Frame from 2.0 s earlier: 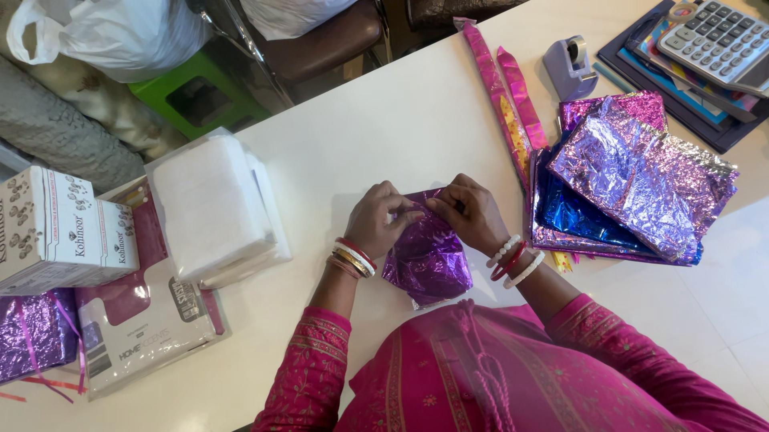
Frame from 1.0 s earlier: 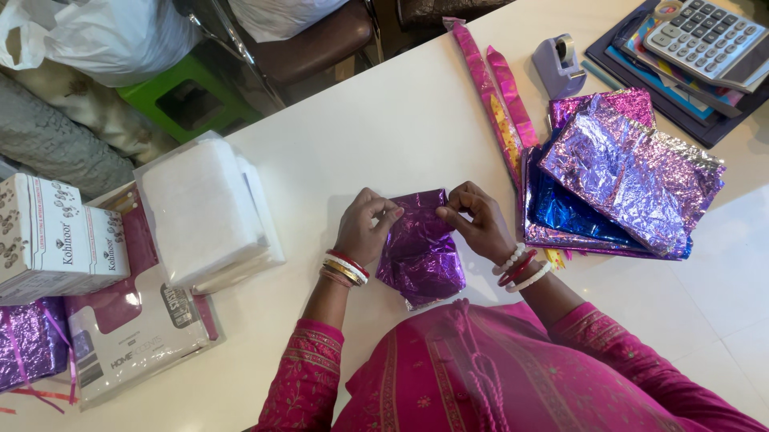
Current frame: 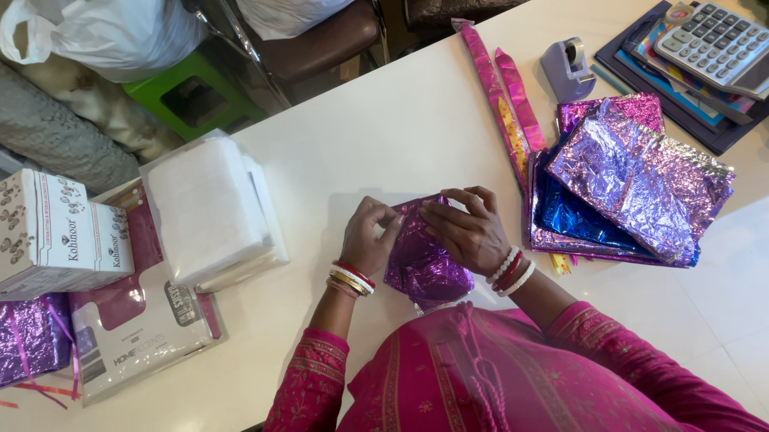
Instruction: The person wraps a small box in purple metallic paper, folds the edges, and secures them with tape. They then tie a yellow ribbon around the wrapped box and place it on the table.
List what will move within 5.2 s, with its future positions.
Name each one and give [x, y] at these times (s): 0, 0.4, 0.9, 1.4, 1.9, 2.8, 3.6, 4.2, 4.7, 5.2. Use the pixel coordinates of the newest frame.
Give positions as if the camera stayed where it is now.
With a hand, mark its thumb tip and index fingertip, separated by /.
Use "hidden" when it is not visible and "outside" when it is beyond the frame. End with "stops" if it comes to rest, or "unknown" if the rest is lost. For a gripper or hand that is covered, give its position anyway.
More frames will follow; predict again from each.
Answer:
small box wrapped in purple metallic paper: [427, 252] [432, 255] [433, 230] [426, 202] [426, 200] [426, 201] [427, 203] [427, 204] stops
piece of clear tape: hidden hidden hidden hidden hidden [587, 90] [587, 82] [588, 72] [427, 176] [421, 173]
left hand: [402, 217]/[396, 220] [415, 227]/[417, 215] [431, 231]/[419, 197] [424, 203]/[415, 163] [423, 202]/[416, 164] [423, 203]/[416, 165] stops
right hand: [428, 229]/[421, 211] [429, 229]/[423, 214] [508, 134]/[507, 121] [586, 77]/[587, 82] [597, 73]/[591, 76] [592, 93]/[595, 99] [593, 87]/[598, 87] [593, 68]/[594, 68] [432, 178]/[429, 174] [425, 169]/[424, 167]

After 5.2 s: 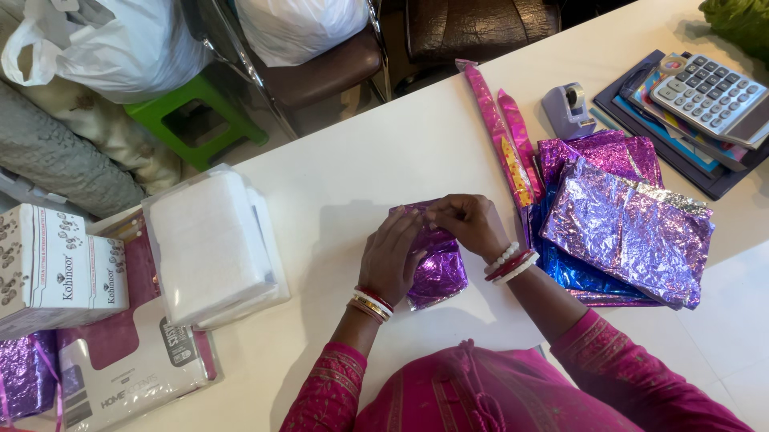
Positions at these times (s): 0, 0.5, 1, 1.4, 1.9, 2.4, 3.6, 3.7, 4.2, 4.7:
piece of clear tape: hidden hidden hidden hidden [587, 112] [584, 126] [409, 217] [406, 217] [408, 221] [399, 220]
left hand: [422, 248]/[421, 215] [420, 248]/[422, 216] [421, 248]/[416, 215] [415, 239]/[412, 215] [422, 245]/[414, 212] [420, 245]/[414, 211] [398, 227]/[402, 210] [399, 227]/[400, 210] [402, 230]/[392, 200] [402, 231]/[399, 223]
right hand: [429, 212]/[427, 210] [432, 215]/[447, 195] [549, 128]/[554, 129] [579, 116]/[588, 120] [595, 103]/[592, 110] [584, 129]/[591, 134] [416, 218]/[415, 218] [412, 219]/[412, 219] [410, 222]/[408, 219] [404, 221]/[423, 204]

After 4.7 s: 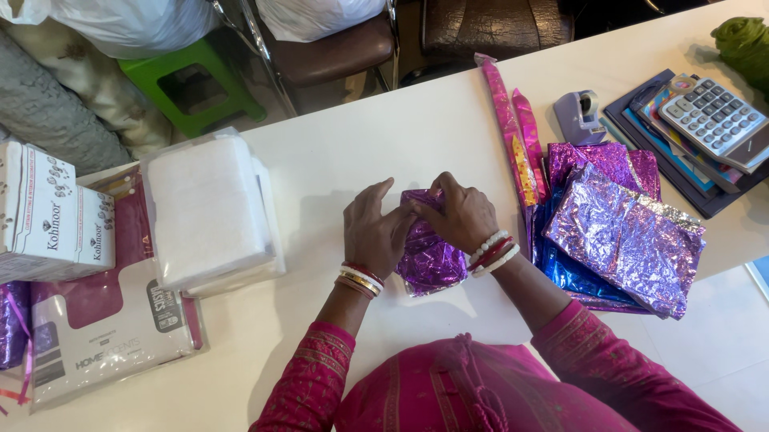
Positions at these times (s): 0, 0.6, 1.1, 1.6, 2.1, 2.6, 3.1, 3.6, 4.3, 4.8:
small box wrapped in purple metallic paper: [430, 244] [431, 233] [427, 232] [435, 234] [437, 208] [436, 222] [431, 228] [437, 239] [433, 252] [434, 246]
left hand: [415, 213]/[412, 205] [417, 223]/[406, 198] [379, 200]/[415, 200] [391, 246]/[384, 215] [393, 230]/[394, 211] [430, 272]/[396, 213] [432, 272]/[412, 207] [433, 274]/[416, 210] [430, 275]/[418, 229] [427, 274]/[415, 220]
right hand: [416, 204]/[437, 190] [444, 216]/[448, 195] [459, 200]/[433, 210] [459, 234]/[446, 254] [479, 219]/[454, 239] [464, 252]/[495, 204] [456, 283]/[467, 248] [459, 264]/[473, 250] [440, 217]/[432, 205] [449, 246]/[432, 159]

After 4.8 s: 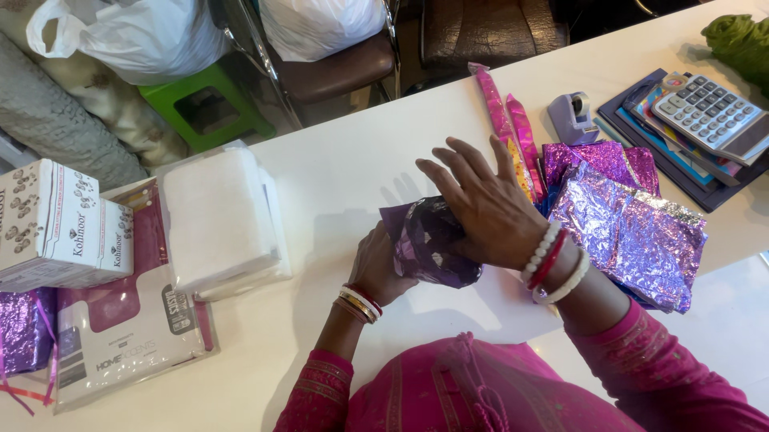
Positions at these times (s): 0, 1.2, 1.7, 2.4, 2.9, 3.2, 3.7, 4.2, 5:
small box wrapped in purple metallic paper: [429, 242] [433, 245] [437, 250] [434, 241] [433, 224] [435, 218] [440, 222] [440, 228] [443, 230]
left hand: [426, 272]/[412, 219] [425, 277]/[407, 209] [439, 274]/[412, 206] [438, 268]/[402, 201] [431, 264]/[396, 206] [434, 264]/[408, 218] [424, 251]/[420, 231] [404, 242]/[410, 233] [427, 243]/[426, 230]
right hand: [442, 241]/[420, 156] [453, 170]/[447, 157] [439, 217]/[410, 210] [423, 205]/[425, 193] [412, 263]/[445, 255] [424, 255]/[437, 255] [450, 245]/[430, 243] [482, 235]/[510, 198] [451, 258]/[455, 240]

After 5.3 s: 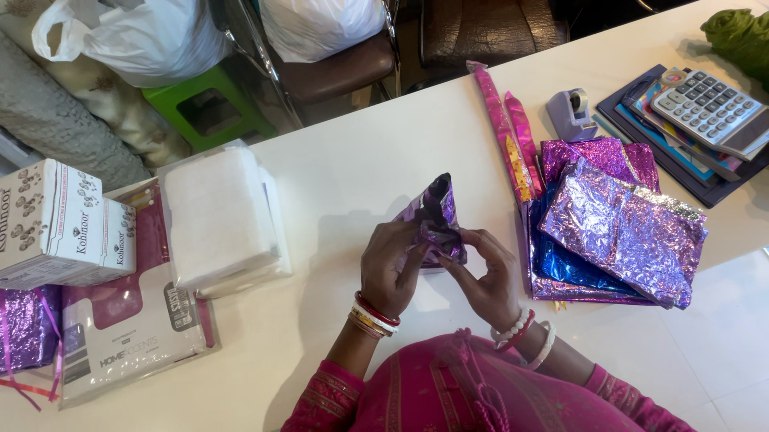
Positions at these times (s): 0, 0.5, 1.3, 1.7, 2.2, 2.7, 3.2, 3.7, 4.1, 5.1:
small box wrapped in purple metallic paper: [435, 227] [436, 234] [437, 247] [444, 252] [448, 256] [446, 257] [445, 259] [449, 252] [449, 258] [445, 283]
left hand: [424, 243]/[422, 231] [431, 240]/[424, 241] [424, 236]/[424, 241] [428, 235]/[421, 245] [433, 276]/[414, 267] [439, 270]/[430, 270] [415, 258]/[408, 256] [448, 288]/[429, 253] [446, 278]/[442, 257] [442, 279]/[428, 280]
right hand: [444, 259]/[453, 236] [453, 246]/[443, 248] [453, 250]/[446, 227] [454, 243]/[456, 238] [466, 228]/[470, 237] [466, 231]/[467, 241] [469, 235]/[468, 244] [464, 257]/[482, 228] [462, 278]/[471, 258] [454, 267]/[463, 246]

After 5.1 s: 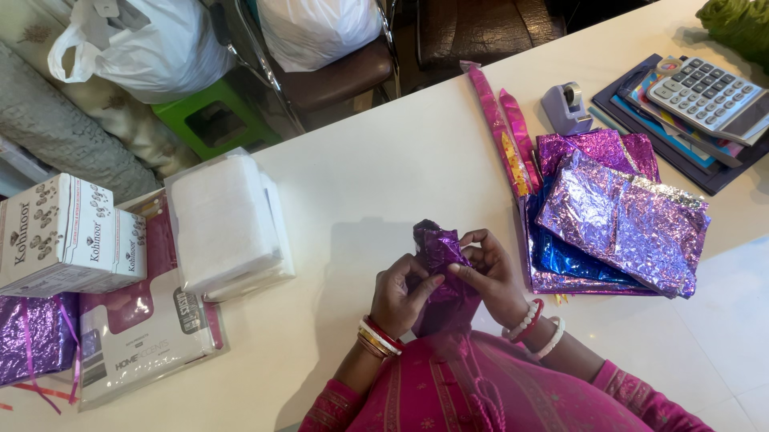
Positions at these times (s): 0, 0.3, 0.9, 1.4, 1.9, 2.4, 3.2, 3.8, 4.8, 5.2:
small box wrapped in purple metallic paper: [443, 281] [445, 281] [454, 282] [437, 260] [436, 242] [436, 251] [435, 253] [439, 255] [434, 269] [434, 270]
left hand: [441, 277]/[427, 278] [436, 273]/[423, 258] [454, 281]/[446, 270] [450, 270]/[418, 221] [422, 230]/[421, 228] [417, 221]/[417, 232] [443, 245]/[432, 228] [440, 249]/[432, 235] [412, 224]/[415, 242] [420, 240]/[411, 237]
right hand: [452, 265]/[460, 244] [449, 275]/[446, 228] [450, 278]/[445, 258] [442, 254]/[441, 242] [438, 230]/[445, 240] [438, 248]/[434, 217] [442, 234]/[449, 215] [437, 207]/[442, 210] [427, 257]/[422, 222] [436, 253]/[440, 241]

